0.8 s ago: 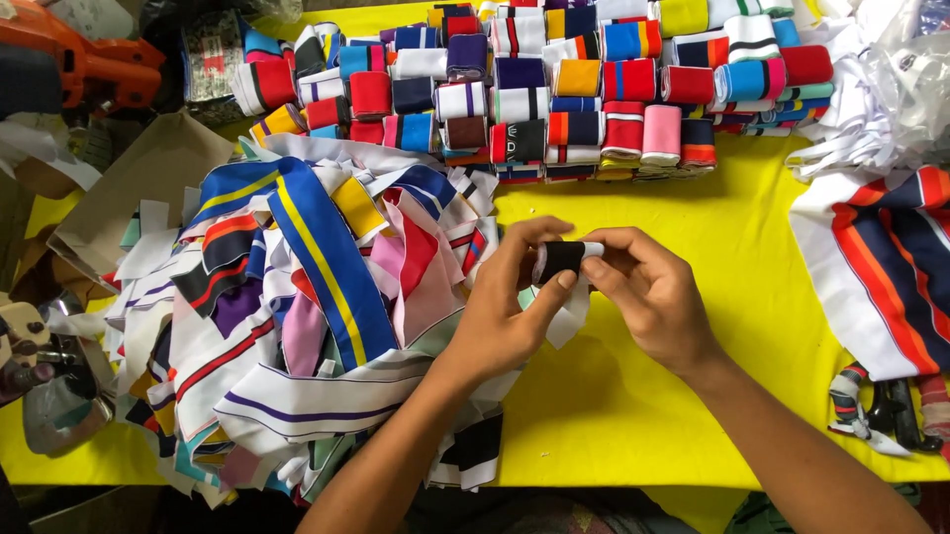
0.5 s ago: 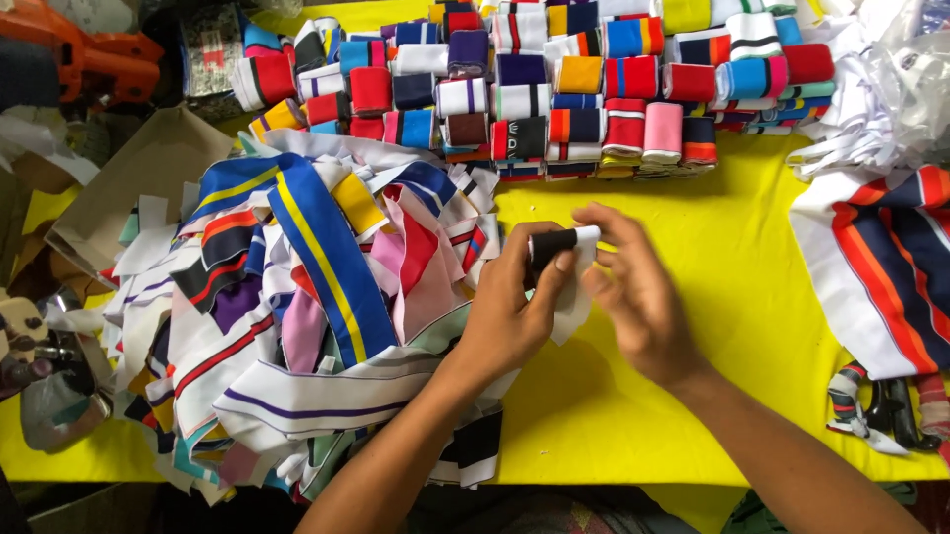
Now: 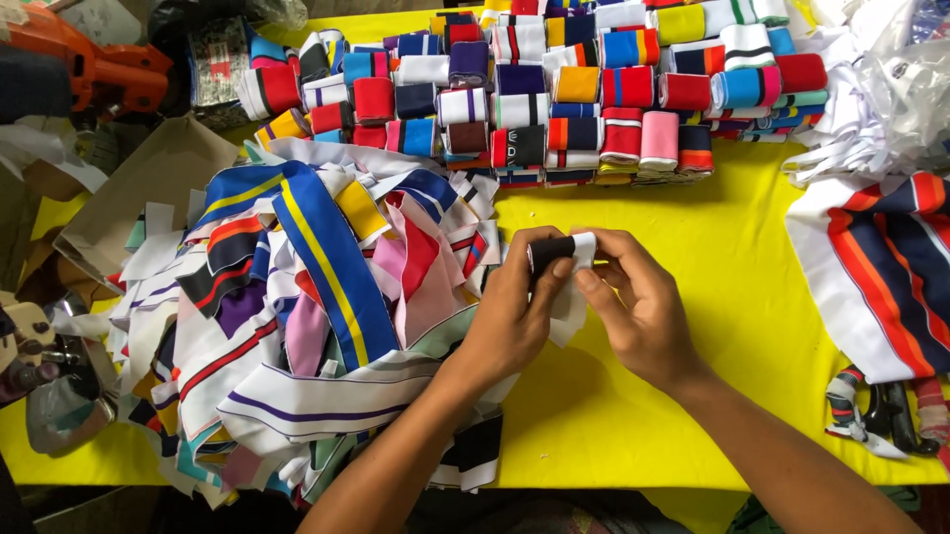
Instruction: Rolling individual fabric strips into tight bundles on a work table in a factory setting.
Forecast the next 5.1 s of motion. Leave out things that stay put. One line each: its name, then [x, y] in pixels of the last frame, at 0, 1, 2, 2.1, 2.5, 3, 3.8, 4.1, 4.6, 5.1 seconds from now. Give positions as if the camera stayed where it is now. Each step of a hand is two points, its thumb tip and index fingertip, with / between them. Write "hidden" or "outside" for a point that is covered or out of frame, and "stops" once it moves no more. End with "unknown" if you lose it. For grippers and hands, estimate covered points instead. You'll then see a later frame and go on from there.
black and white fabric strip: [561, 255] [570, 258] [581, 259] [581, 263] [571, 264] [566, 261] [576, 255] stops
left hand: [563, 267]/[565, 244] [565, 266]/[563, 232] [561, 276]/[572, 243] [556, 276]/[569, 245] [539, 254]/[552, 229] [564, 262]/[557, 250] [562, 273]/[561, 243] [541, 253]/[558, 232] [566, 270]/[562, 237] [566, 264]/[565, 237]
right hand: [587, 277]/[580, 235] [596, 271]/[582, 250] [597, 276]/[591, 245] [601, 275]/[595, 246] [619, 270]/[591, 245] [591, 275]/[576, 264] [598, 271]/[591, 243] [608, 268]/[596, 241] [592, 270]/[586, 243] [595, 266]/[583, 249]

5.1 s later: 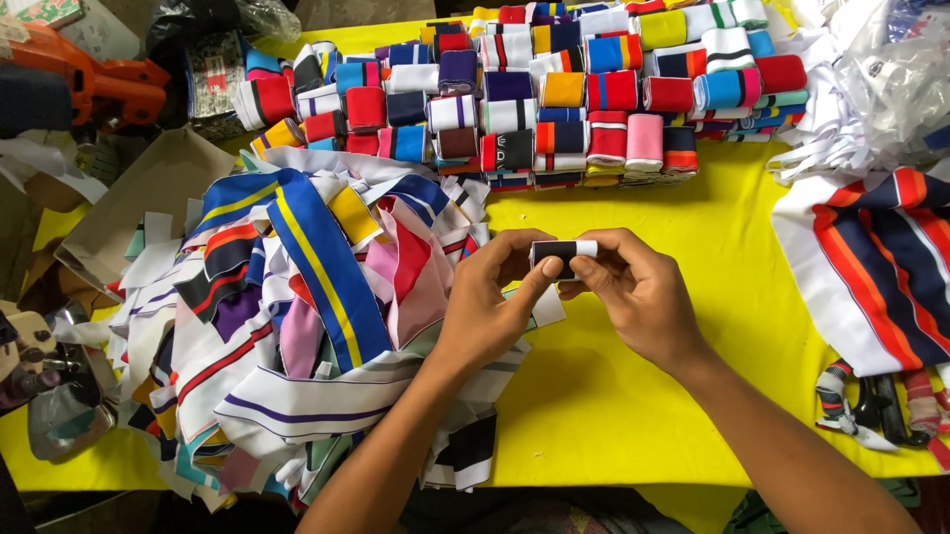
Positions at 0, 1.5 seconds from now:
black and white fabric strip: [563, 257] [626, 215]
left hand: [554, 263]/[553, 236] [578, 290]/[571, 286]
right hand: [583, 265]/[571, 248] [639, 215]/[642, 191]

